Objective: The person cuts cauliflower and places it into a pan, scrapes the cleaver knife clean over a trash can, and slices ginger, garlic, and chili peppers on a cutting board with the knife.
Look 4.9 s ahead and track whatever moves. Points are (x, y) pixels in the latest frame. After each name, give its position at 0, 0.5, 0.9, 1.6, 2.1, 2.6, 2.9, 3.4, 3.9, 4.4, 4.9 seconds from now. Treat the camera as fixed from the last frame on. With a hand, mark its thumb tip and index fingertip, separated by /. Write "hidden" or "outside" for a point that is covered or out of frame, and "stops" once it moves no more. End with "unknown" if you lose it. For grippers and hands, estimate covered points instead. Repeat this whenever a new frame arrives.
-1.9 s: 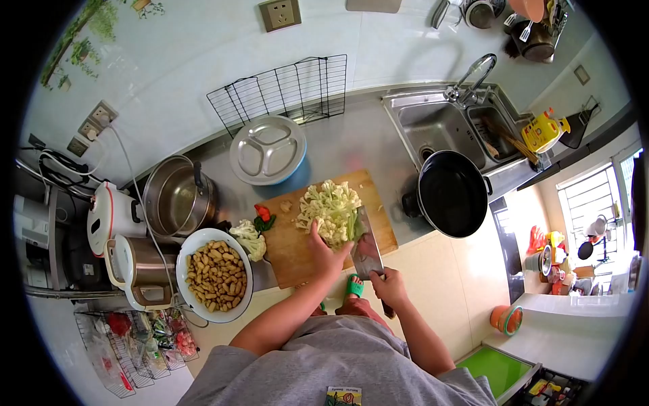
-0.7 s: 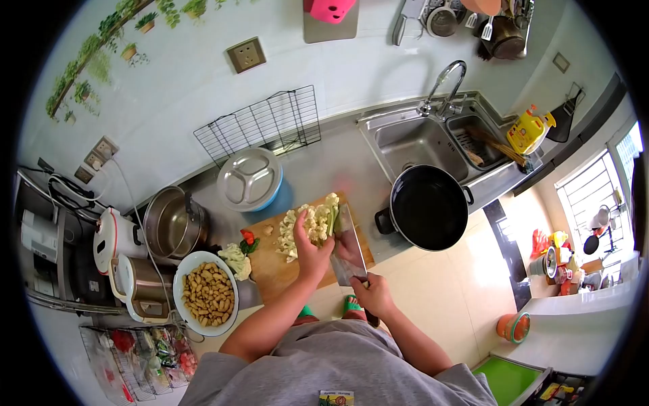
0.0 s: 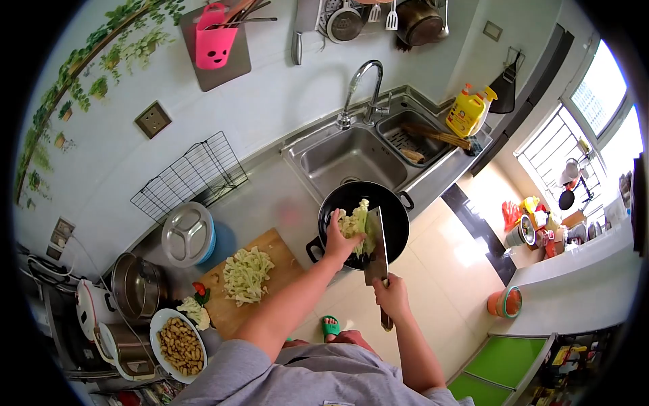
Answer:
steel cleaver: (377, 252) (391, 250) (388, 250) (365, 251) (345, 242) (317, 228) (313, 229) (315, 225) (289, 261) (284, 268) (279, 266)
black two-handled pan: (363, 224) (363, 225) (362, 225) (337, 224) (314, 207) (292, 198) (285, 195) (279, 193) stops
batch of chopped cauliflower: (356, 223) (271, 200) stops
batch of chopped cauliflower: (248, 269) (248, 269) (248, 269) (248, 269) (248, 269) (248, 269) (248, 269) (248, 269) (250, 266) (261, 264) (257, 257)
left hand: (363, 236)/(337, 210) (348, 253)/(345, 244) (349, 267)/(333, 262) (323, 266)/(307, 262) (296, 243)/(283, 240) (268, 224)/(257, 223) (260, 214)/(249, 215) (247, 221)/(245, 216) (247, 272)/(222, 256) (265, 269)/(244, 246) (258, 265)/(244, 241)
right hand: (375, 279)/(378, 286) (389, 275)/(389, 281) (388, 274)/(387, 280) (369, 276)/(372, 284) (350, 269)/(353, 277) (321, 256)/(324, 266) (318, 256)/(321, 266) (326, 250)/(332, 258) (305, 277)/(313, 281) (293, 289)/(300, 294) (289, 288)/(296, 292)

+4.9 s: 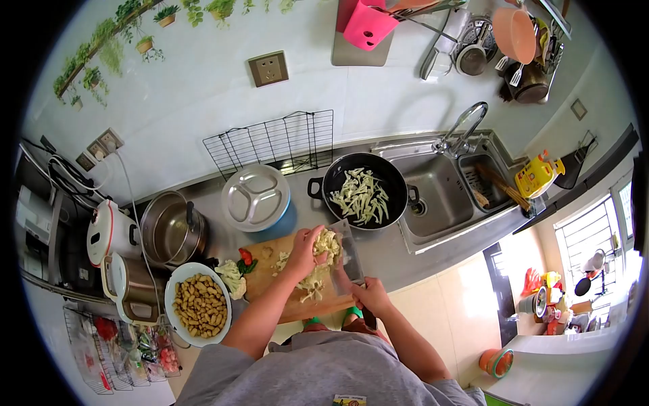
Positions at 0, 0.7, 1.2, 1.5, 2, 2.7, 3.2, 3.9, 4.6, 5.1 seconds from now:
steel cleaver: (348, 262) (398, 209) (390, 230) (364, 261) (343, 281) (318, 283) (367, 229) (396, 190) (399, 205) (395, 221)
batch of chopped cauliflower: (324, 245) (361, 188) stops
batch of chopped cauliflower: (309, 284) (309, 284) (309, 284) (309, 284) (302, 271) (306, 266) (356, 209) (361, 184) stops
left hand: (326, 254)/(322, 226) (360, 187)/(352, 163) (331, 206)/(331, 196) (303, 270)/(289, 251) (311, 290)/(281, 259) (316, 270)/(300, 254) (366, 215)/(353, 194) (390, 217)/(391, 196) (394, 214)/(395, 189) (372, 202)/(365, 186)
right hand: (350, 286)/(355, 291) (397, 232)/(401, 239) (396, 256)/(400, 265) (374, 284)/(377, 292) (348, 301)/(351, 307) (315, 300)/(317, 307) (359, 252)/(361, 262) (397, 211)/(401, 217) (399, 230)/(401, 239) (396, 249)/(399, 259)

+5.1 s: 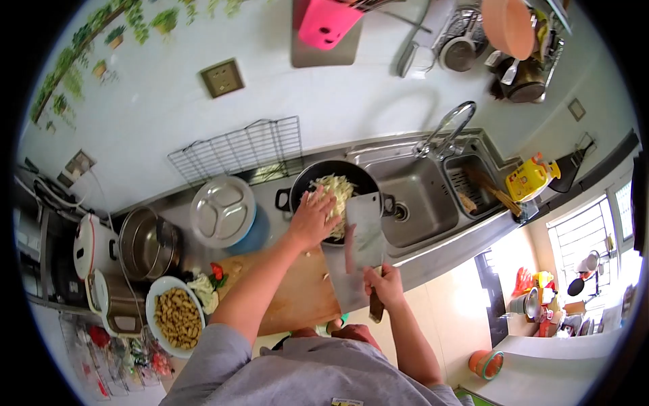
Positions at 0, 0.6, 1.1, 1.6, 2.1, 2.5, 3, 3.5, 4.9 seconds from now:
steel cleaver: (364, 240) (310, 274) (276, 295) (261, 300) (277, 304) (290, 297) (289, 298) (286, 301) (292, 315)
large cauliflower floret: (201, 286) (201, 286) (201, 286) (201, 286) (202, 284) (203, 282) (226, 285) (268, 296) (269, 293)
left hand: (340, 218)/(334, 199) (254, 297)/(245, 279) (236, 277)/(236, 264) (234, 278)/(236, 268) (207, 285)/(204, 273) (200, 286)/(199, 278) (232, 293)/(226, 284) (268, 322)/(265, 305) (264, 298)/(261, 294)
right hand: (364, 270)/(367, 280) (322, 300)/(325, 289) (291, 321)/(294, 310) (273, 324)/(277, 318) (292, 328)/(296, 323) (303, 323)/(307, 320) (301, 326)/(305, 321) (301, 327)/(304, 315) (317, 347)/(317, 334)

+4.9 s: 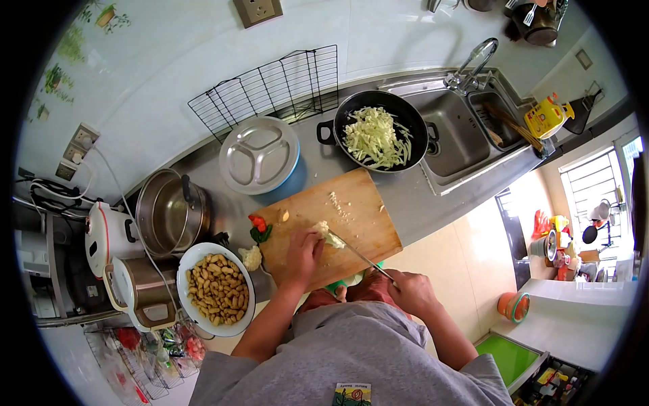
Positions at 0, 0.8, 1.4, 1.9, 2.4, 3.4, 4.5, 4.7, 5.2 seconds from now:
left hand: (321, 241)/(318, 237) (326, 237)/(323, 233) (325, 237)/(322, 233) (322, 241)/(320, 236) (320, 240)/(318, 238) (324, 239)/(321, 236) (318, 248)/(316, 244) (318, 250)/(316, 247) (312, 253)/(312, 249)
right hand: (390, 285)/(387, 271) (391, 286)/(388, 271) (390, 286)/(387, 274) (368, 289)/(377, 279) (367, 281)/(368, 274) (370, 275)/(374, 266) (378, 279)/(383, 271) (365, 287)/(372, 276) (382, 277)/(385, 271)

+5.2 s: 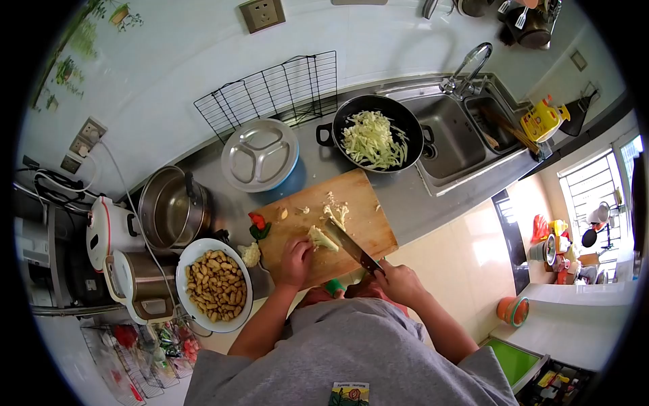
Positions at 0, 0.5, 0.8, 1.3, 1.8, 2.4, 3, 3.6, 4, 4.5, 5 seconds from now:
steel cleaver: (353, 248) (344, 249) (337, 248) (353, 212) (348, 203) stops
large cauliflower floret: (321, 239) (322, 241) (320, 241) (317, 244) (320, 239) (323, 237) (351, 221) (443, 165) (458, 153) (457, 153) (451, 147)
left hand: (310, 250)/(309, 246) (312, 251)/(312, 246) (311, 251)/(311, 248) (308, 249)/(306, 246) (311, 249)/(309, 245) (315, 245)/(315, 241) (343, 221)/(345, 216) (440, 154)/(440, 150) (457, 148)/(452, 143) (456, 146)/(455, 148) (446, 144)/(449, 144)
right hand: (378, 273)/(381, 268) (377, 273)/(377, 267) (364, 270)/(366, 267) (368, 245)/(374, 231) (333, 246)/(329, 234) (328, 243)/(321, 231) (362, 212)/(363, 208) (449, 153)/(446, 159) (464, 142)/(462, 149) (462, 146)/(459, 147) (462, 144)/(460, 141)

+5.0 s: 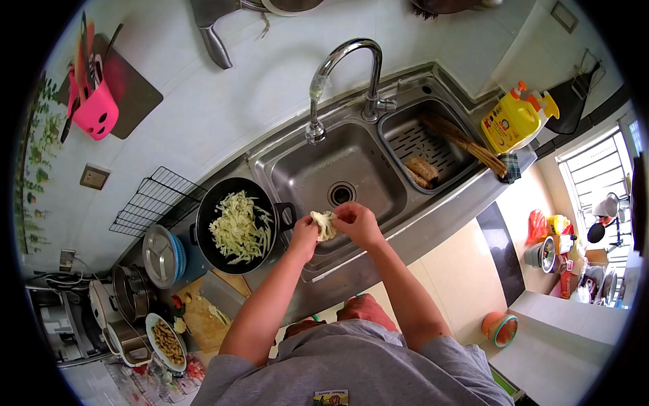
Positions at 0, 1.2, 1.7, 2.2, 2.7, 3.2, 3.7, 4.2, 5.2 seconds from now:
large cauliflower floret: (323, 224) (319, 205) (303, 205) (296, 211) (299, 223) (306, 222) (308, 223) (313, 232) (187, 315)
left hand: (319, 218)/(326, 216) (312, 195)/(311, 195) (299, 198)/(305, 197) (292, 202)/(298, 203) (293, 213)/(298, 209) (301, 209)/(304, 207) (299, 213)/(300, 210) (293, 233)/(299, 225) (191, 323)/(191, 304)
right hand: (334, 221)/(336, 213) (330, 201)/(334, 199) (351, 189)/(346, 188) (350, 184)/(352, 183) (343, 199)/(347, 197) (329, 210)/(330, 201) (313, 238)/(319, 234) (317, 242)/(319, 218) (199, 327)/(186, 316)

